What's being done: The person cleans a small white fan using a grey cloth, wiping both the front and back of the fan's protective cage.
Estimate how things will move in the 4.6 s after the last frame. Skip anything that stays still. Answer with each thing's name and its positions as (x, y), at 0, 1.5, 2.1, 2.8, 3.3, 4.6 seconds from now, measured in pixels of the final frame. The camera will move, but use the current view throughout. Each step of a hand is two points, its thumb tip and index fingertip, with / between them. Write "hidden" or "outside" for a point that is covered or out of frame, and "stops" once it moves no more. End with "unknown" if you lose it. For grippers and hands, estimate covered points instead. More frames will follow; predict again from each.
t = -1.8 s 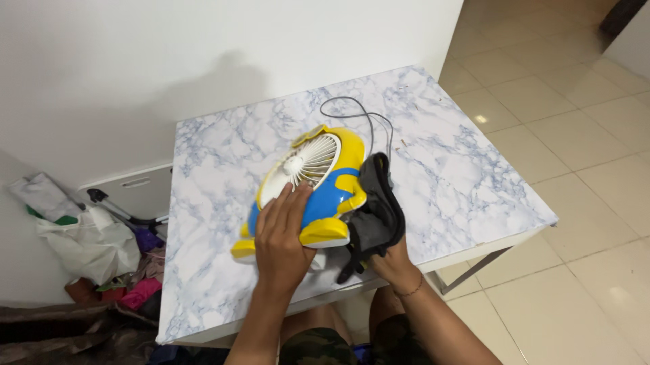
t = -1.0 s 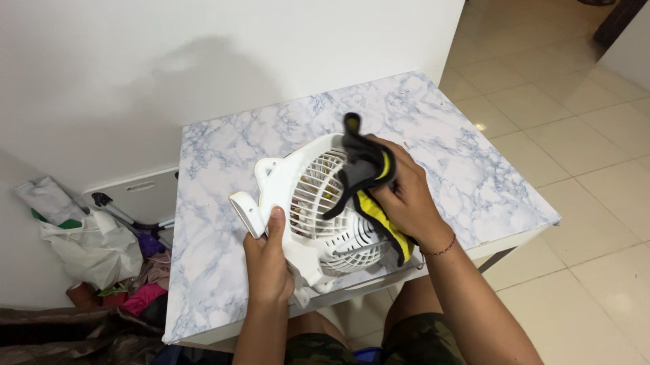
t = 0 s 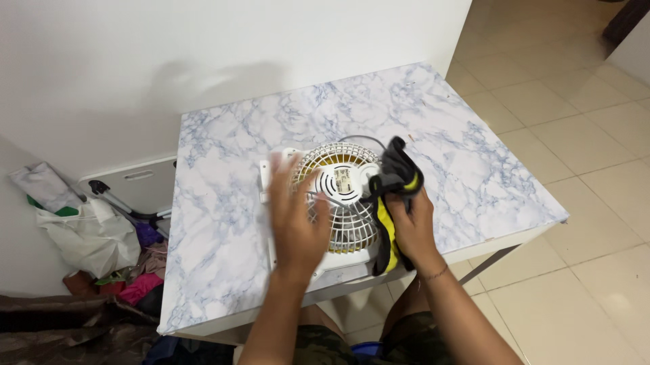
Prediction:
small white desk fan with yellow and blue front: (333, 205) (325, 193) (314, 194) (318, 193) (323, 193) (320, 184)
grey and yellow cloth: (393, 198) (390, 177) (350, 175) (376, 157) (383, 205) (360, 217)
left hand: (323, 191)/(318, 170) (363, 201)/(334, 164) (358, 204)/(345, 184) (355, 202)/(339, 171) (353, 204)/(339, 171) (292, 226)/(285, 203)
right hand: (388, 196)/(386, 173) (389, 190)/(382, 175) (354, 162)/(338, 141) (380, 163)/(376, 150) (375, 220)/(383, 205) (351, 242)/(331, 219)

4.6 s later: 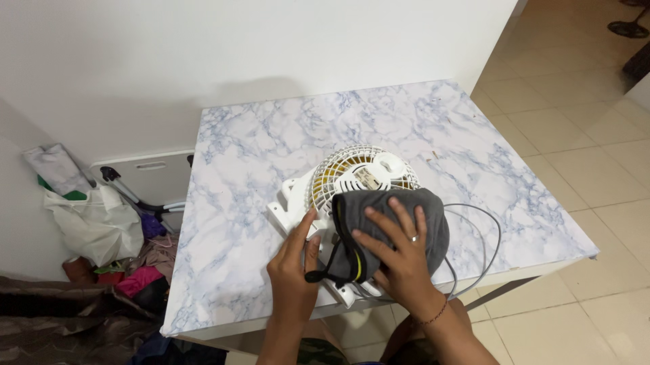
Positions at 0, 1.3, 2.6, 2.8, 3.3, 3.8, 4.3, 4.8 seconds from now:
small white desk fan with yellow and blue front: (350, 193) (350, 181) (348, 191) (349, 198) (334, 215) (349, 181) (350, 163) (387, 191)
grey and yellow cloth: (386, 231) (385, 222) (383, 237) (391, 235) (387, 217) (381, 223) (384, 207) (362, 224)
left hand: (318, 233)/(312, 208) (334, 274)/(334, 260) (345, 271)/(340, 271) (355, 281)/(349, 270) (365, 283)/(365, 272) (386, 234)/(407, 209) (369, 239)/(349, 200) (378, 265)/(308, 206)
right hand: (374, 256)/(357, 230) (336, 262)/(332, 221) (350, 266)/(343, 251) (349, 269)/(353, 251) (359, 241)/(375, 189) (429, 201)/(405, 194) (461, 170)/(431, 149) (431, 188)/(414, 162)

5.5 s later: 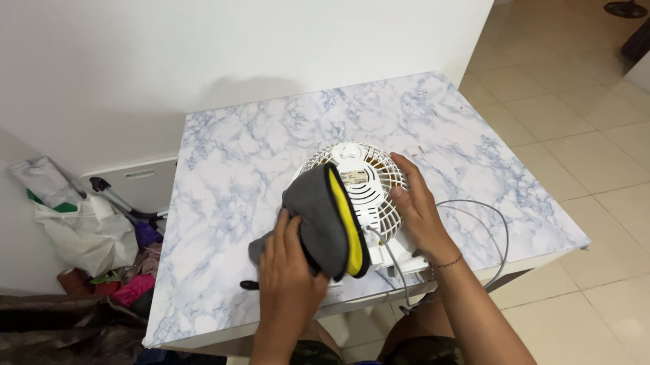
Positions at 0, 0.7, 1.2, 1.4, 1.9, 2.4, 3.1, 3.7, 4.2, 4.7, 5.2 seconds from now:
small white desk fan with yellow and blue front: (364, 198) (360, 202) (350, 199) (348, 204) (353, 228) (367, 189) (348, 206) (349, 202) (348, 204) (350, 204) (365, 191)
grey and yellow cloth: (323, 221) (317, 232) (306, 233) (277, 219) (334, 180) (318, 200) (299, 229) (297, 230) (292, 232) (295, 230) (316, 195)
left hand: (334, 261)/(292, 213) (279, 233)/(296, 225) (330, 258)/(282, 202) (281, 237)/(289, 221) (358, 184)/(342, 142) (334, 228)/(355, 201) (325, 251)/(278, 189) (329, 238)/(296, 187) (316, 249)/(261, 195) (311, 246)/(267, 190) (348, 205)/(320, 168)
right hand: (394, 186)/(393, 158) (385, 190)/(387, 161) (370, 205)/(388, 157) (371, 206)/(388, 158) (371, 207)/(389, 157) (377, 216)/(389, 159) (371, 210)/(390, 159) (372, 210)/(391, 159) (373, 211)/(392, 161) (372, 212)/(391, 160) (374, 205)/(392, 160)

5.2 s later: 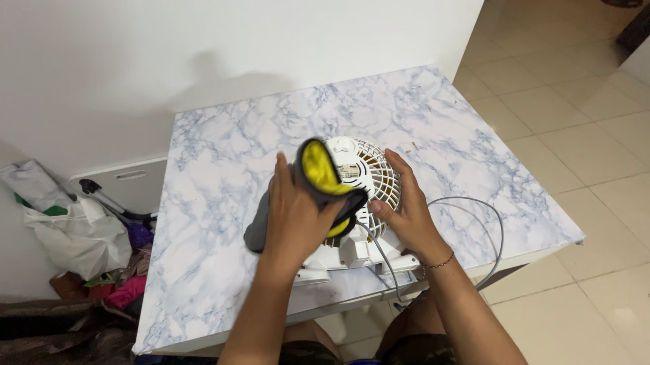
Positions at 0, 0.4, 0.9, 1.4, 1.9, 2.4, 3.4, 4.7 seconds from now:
small white desk fan with yellow and blue front: (361, 188) (352, 221) (347, 235) (330, 182) (330, 182) (330, 182) (330, 182) (325, 209)
grey and yellow cloth: (310, 193) (332, 168) (348, 177) (328, 162) (302, 217) (255, 287) (308, 261) (360, 211)
left hand: (343, 202)/(314, 164) (397, 178)/(373, 102) (358, 176)/(368, 159) (323, 180)/(326, 166) (290, 218)/(289, 200) (211, 252)/(203, 238) (250, 233)/(250, 238) (339, 177)/(326, 148)
right hand: (369, 203)/(388, 155) (371, 208)/(397, 158) (383, 199)/(393, 158) (367, 199)/(353, 176) (330, 228)/(328, 198) (306, 251)/(316, 244) (346, 188)/(346, 163) (346, 177)/(357, 147)

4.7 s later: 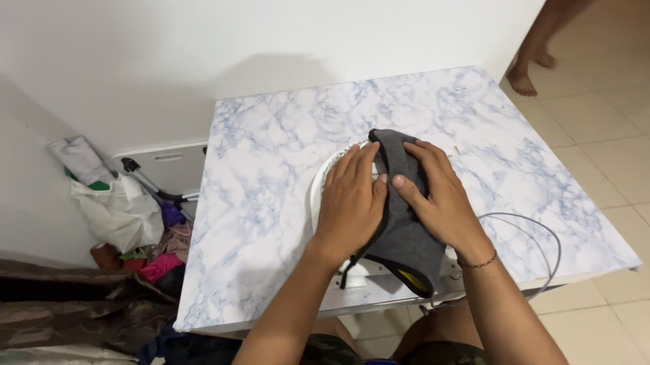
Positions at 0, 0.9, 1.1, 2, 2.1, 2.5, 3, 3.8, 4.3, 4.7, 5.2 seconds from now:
small white desk fan with yellow and blue front: (371, 208) (285, 213) (292, 211) (299, 210) (303, 208) (308, 209) (310, 209) (378, 190) (385, 185) stops
grey and yellow cloth: (403, 213) (342, 210) (339, 213) (343, 202) (349, 198) (343, 197) (345, 199) (417, 194) (430, 198) (417, 186) (428, 193)
left hand: (386, 176)/(374, 144) (291, 207)/(281, 171) (302, 208)/(292, 192) (304, 201)/(306, 184) (304, 202)/(307, 185) (311, 203)/(311, 187) (311, 207)/(313, 188) (386, 180)/(394, 168) (390, 184)/(401, 165) (382, 192)/(392, 173) (382, 185)/(401, 163)
right hand: (394, 177)/(406, 146) (349, 149)/(347, 153) (337, 169)/(334, 160) (351, 172)/(331, 165) (357, 168)/(336, 161) (345, 184)/(327, 164) (336, 164)/(322, 155) (434, 175)/(424, 163) (437, 156)/(428, 148) (433, 188)/(416, 172) (431, 161)/(416, 140)

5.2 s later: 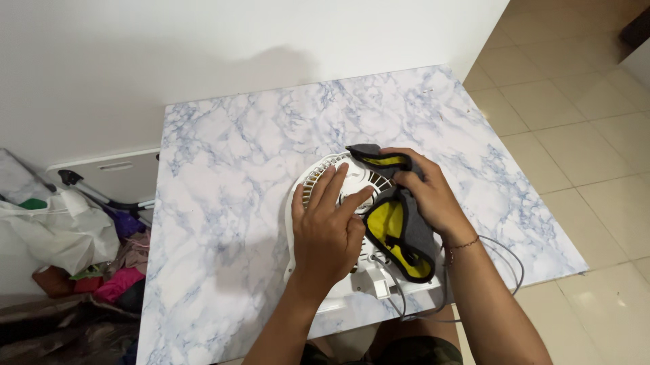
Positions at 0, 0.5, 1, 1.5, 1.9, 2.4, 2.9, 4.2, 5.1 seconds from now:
small white desk fan with yellow and blue front: (353, 219) (356, 217) (356, 218) (356, 216) (325, 224) (265, 249) (243, 261) stops
grey and yellow cloth: (398, 215) (398, 218) (392, 209) (397, 223) (368, 226) (307, 236) (275, 235) (263, 224) (266, 224)
left hand: (351, 216)/(370, 190) (349, 214)/(367, 189) (356, 215)/(368, 189) (357, 216)/(369, 190) (331, 227)/(336, 197) (266, 249)/(267, 223) (248, 265)/(243, 237) (256, 268)/(253, 254) (258, 270)/(249, 252)
right hand: (399, 181)/(383, 159) (416, 212)/(401, 189) (388, 184)/(372, 165) (403, 220)/(398, 181) (375, 217)/(362, 184) (307, 221)/(295, 201) (259, 210)/(236, 201) (204, 225)/(195, 223) (216, 218)/(217, 210)

